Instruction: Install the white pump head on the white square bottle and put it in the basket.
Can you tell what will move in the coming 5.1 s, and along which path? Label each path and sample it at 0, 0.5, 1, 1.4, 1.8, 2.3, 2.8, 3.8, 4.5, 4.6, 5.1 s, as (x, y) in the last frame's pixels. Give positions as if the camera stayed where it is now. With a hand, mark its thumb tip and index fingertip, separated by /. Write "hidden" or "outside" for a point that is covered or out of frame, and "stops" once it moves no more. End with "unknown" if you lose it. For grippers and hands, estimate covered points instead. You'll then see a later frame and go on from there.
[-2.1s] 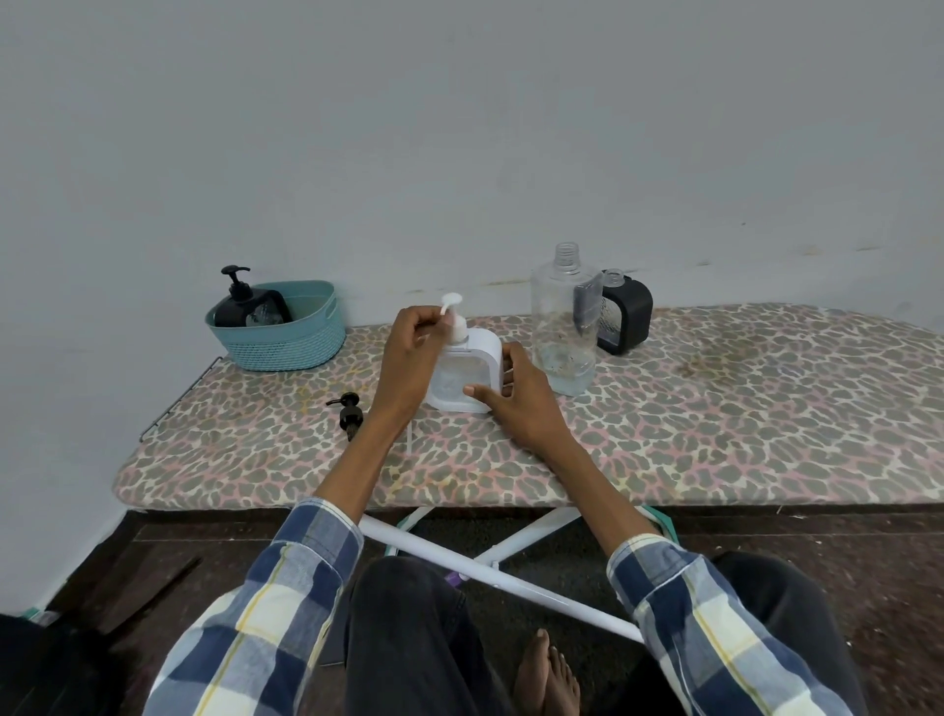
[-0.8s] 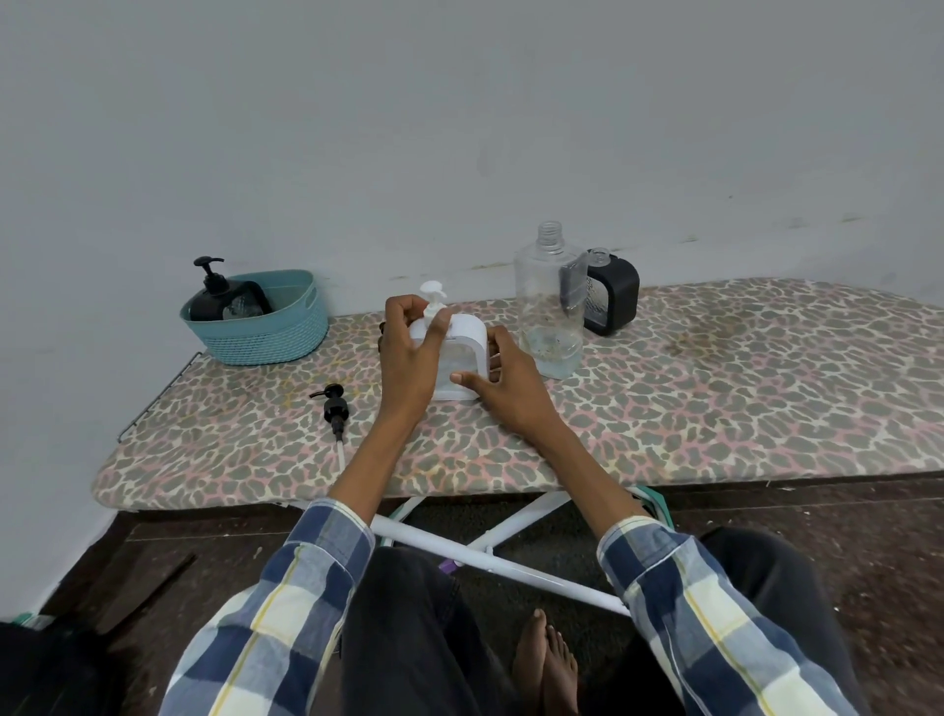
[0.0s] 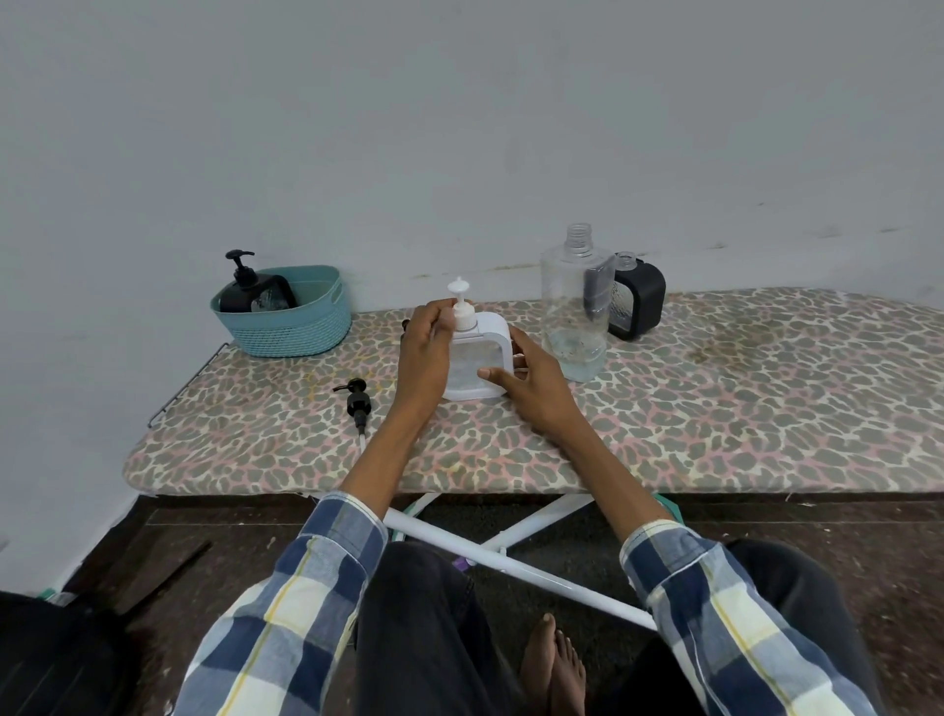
white square bottle: (475, 357) (475, 358) (474, 359) (472, 358) (474, 359) (474, 358) (487, 340) (259, 249) (275, 285) (279, 285) (285, 291)
white pump head: (462, 303) (461, 297) (461, 297) (461, 299) (469, 305) (470, 308) (493, 280) (221, 204) (262, 253) (267, 254) (269, 264)
left hand: (449, 310)/(463, 308) (473, 314)/(458, 306) (475, 316)/(463, 311) (471, 317)/(464, 308) (467, 281)/(474, 276) (445, 292)/(472, 297) (470, 305)/(455, 278) (263, 258)/(224, 249) (277, 293)/(250, 286) (282, 295)/(255, 287) (292, 300)/(239, 296)
right hand: (481, 364)/(493, 322) (480, 364)/(493, 323) (478, 366)/(496, 330) (480, 366)/(492, 324) (481, 365)/(491, 324) (482, 362)/(491, 323) (500, 348)/(508, 318) (385, 325)/(382, 301) (387, 340)/(380, 335) (386, 344)/(378, 340) (388, 349)/(380, 347)

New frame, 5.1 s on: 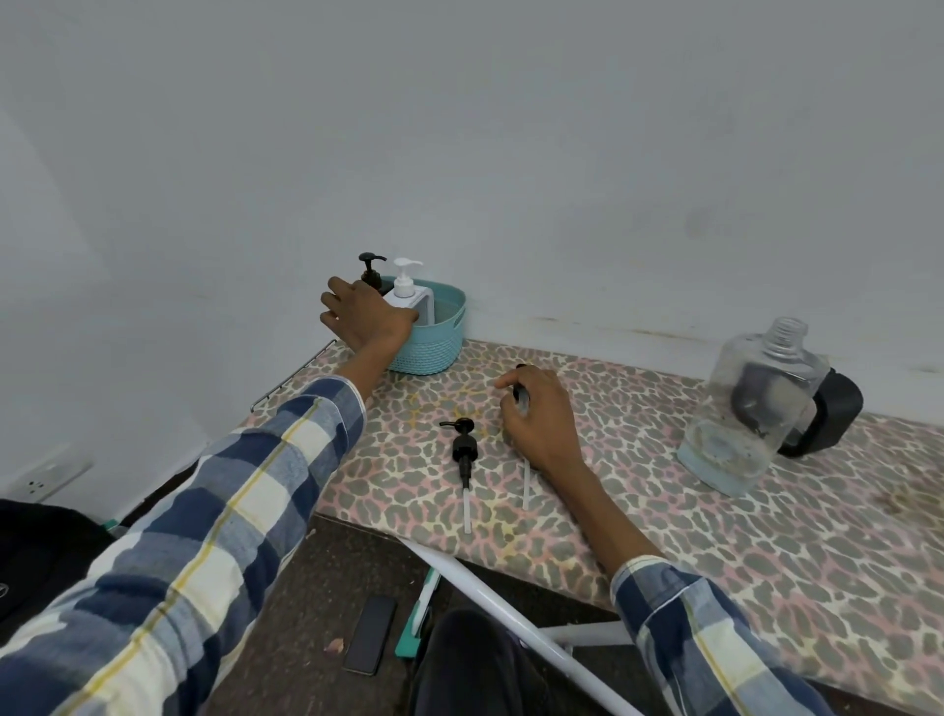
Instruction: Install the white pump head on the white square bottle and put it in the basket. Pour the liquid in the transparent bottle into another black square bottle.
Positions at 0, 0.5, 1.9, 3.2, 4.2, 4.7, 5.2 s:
tall transparent bottle: (752, 410) (752, 410) (752, 410) (752, 410) (751, 403) (750, 412) (773, 412)
black square bottle with clear window: (817, 410) (817, 410) (817, 410) (815, 511) (622, 413) (625, 410) (633, 411)
left hand: (415, 315)/(366, 300) (416, 315)/(362, 293) (673, 455)/(671, 426) (790, 538)/(743, 486) (626, 433)/(591, 411) (625, 432)/(593, 400) (622, 438)/(597, 396)
right hand: (508, 396)/(498, 390) (508, 396)/(497, 394) (842, 452)/(883, 452) (888, 546)/(874, 528) (699, 441)/(749, 414) (766, 473)/(796, 402) (791, 471)/(815, 397)

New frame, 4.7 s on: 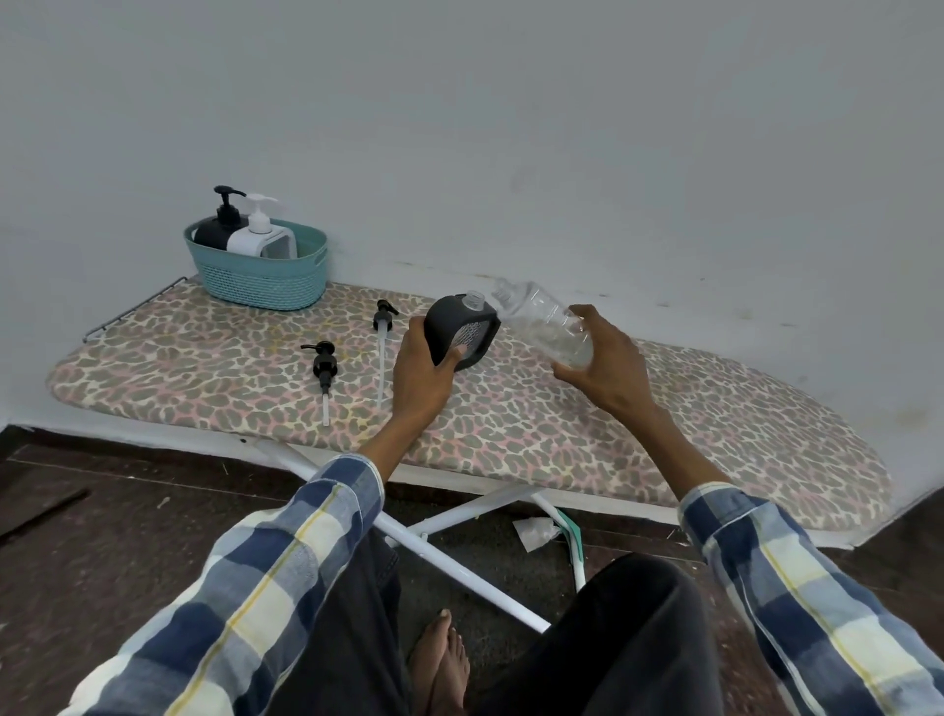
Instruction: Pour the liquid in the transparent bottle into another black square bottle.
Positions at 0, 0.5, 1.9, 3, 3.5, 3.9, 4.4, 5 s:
tall transparent bottle: (543, 323) (555, 322) (559, 318) (560, 314) stops
right hand: (551, 366)/(570, 314) (566, 363)/(580, 310) (582, 357)/(585, 298) (588, 351)/(585, 291) (595, 348)/(587, 289) (596, 345)/(589, 287) (603, 343)/(590, 286) (606, 341)/(592, 284)

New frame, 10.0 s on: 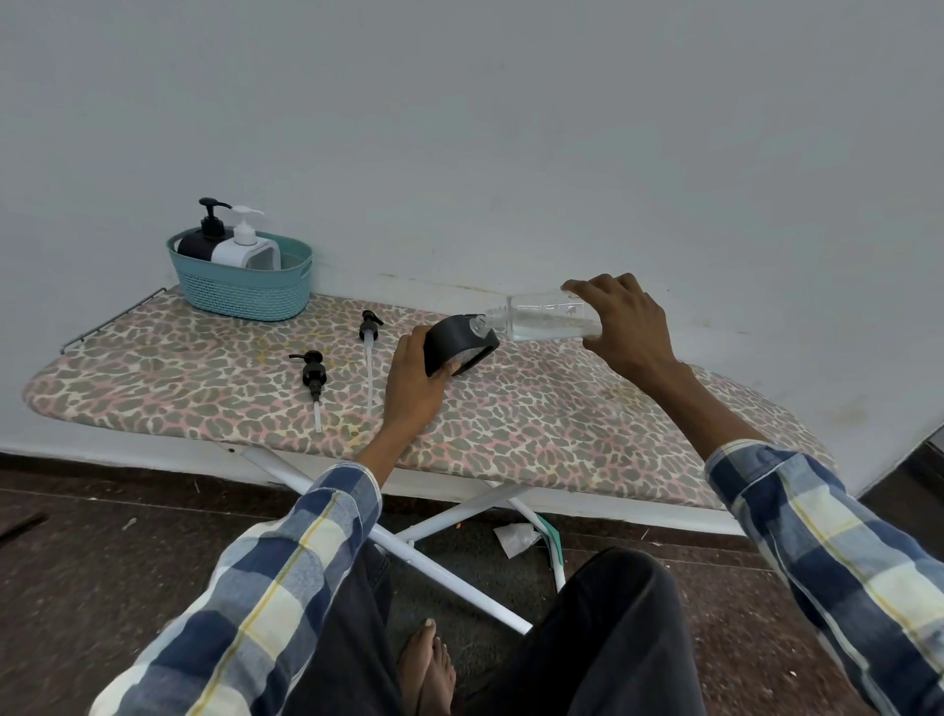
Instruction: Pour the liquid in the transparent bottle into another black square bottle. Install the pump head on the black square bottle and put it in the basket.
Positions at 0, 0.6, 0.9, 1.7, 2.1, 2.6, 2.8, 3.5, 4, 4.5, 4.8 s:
black pump head with short tube: (314, 373) (314, 373) (314, 373) (314, 373) (314, 373) (314, 373) (314, 373) (314, 373) (314, 373) (314, 373) (337, 349)
left hand: (451, 360)/(435, 331) (451, 361)/(435, 332) (450, 363)/(435, 333) (452, 361)/(436, 331) (451, 362)/(437, 332) (452, 362)/(436, 332) (451, 359)/(433, 331) (423, 351)/(390, 322) (426, 363)/(421, 328) (396, 340)/(395, 321) (338, 375)/(301, 352)
right hand: (589, 342)/(571, 287) (589, 343)/(571, 288) (589, 344)/(571, 287) (588, 341)/(570, 285) (589, 340)/(569, 285) (588, 341)/(570, 287) (579, 349)/(568, 293) (504, 350)/(537, 324) (505, 352)/(537, 331) (552, 326)/(559, 329) (560, 329)/(566, 334)

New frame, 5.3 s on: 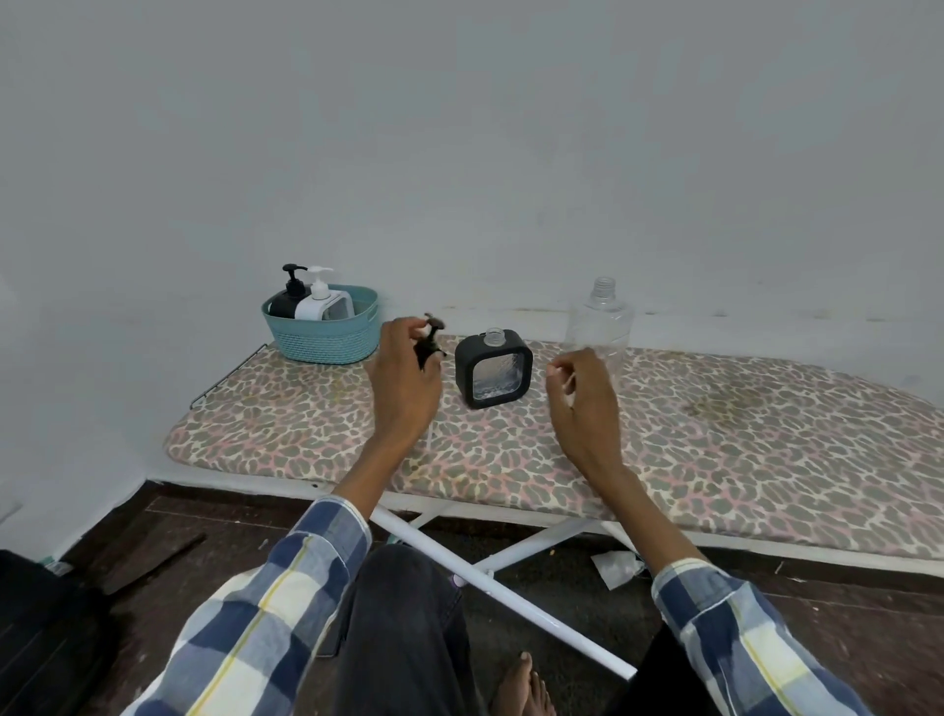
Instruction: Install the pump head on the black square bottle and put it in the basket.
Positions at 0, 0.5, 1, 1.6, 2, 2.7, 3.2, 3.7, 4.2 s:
black pump head with short tube: (426, 343) (503, 303) (541, 274) (509, 301) (494, 323) stops
left hand: (436, 354)/(421, 327) (499, 331)/(481, 284) (489, 355)/(466, 334) stops
right hand: (555, 371)/(554, 369) (494, 314)/(502, 302) (532, 277)/(533, 279) (510, 306)/(502, 310) (502, 326)/(493, 324) (489, 343)/(498, 321) (493, 345)/(499, 324) stops

